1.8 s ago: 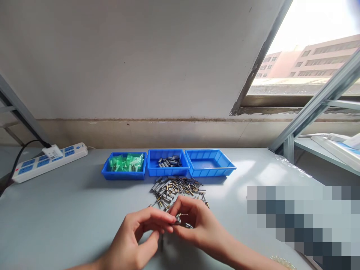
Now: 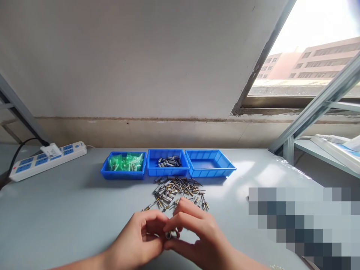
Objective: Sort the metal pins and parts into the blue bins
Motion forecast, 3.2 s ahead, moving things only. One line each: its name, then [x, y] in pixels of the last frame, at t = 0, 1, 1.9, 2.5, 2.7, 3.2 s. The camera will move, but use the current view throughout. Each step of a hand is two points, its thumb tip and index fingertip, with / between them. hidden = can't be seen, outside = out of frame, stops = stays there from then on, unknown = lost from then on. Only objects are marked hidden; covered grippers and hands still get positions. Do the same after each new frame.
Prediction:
small metal cylindrical part: [170, 235] [163, 180] hidden hidden hidden hidden
small metal cylindrical part: hidden hidden [164, 206] [168, 216] [173, 211] [175, 170]
left hand: [174, 243]/[176, 238] [148, 194]/[158, 191] [157, 208]/[159, 209] [166, 229]/[165, 217] [161, 225]/[164, 221] [151, 209]/[159, 204]
right hand: [160, 240]/[167, 237] [180, 177]/[169, 179] [169, 217]/[164, 207] [170, 219]/[167, 218] [170, 216]/[170, 213] [176, 171]/[168, 171]

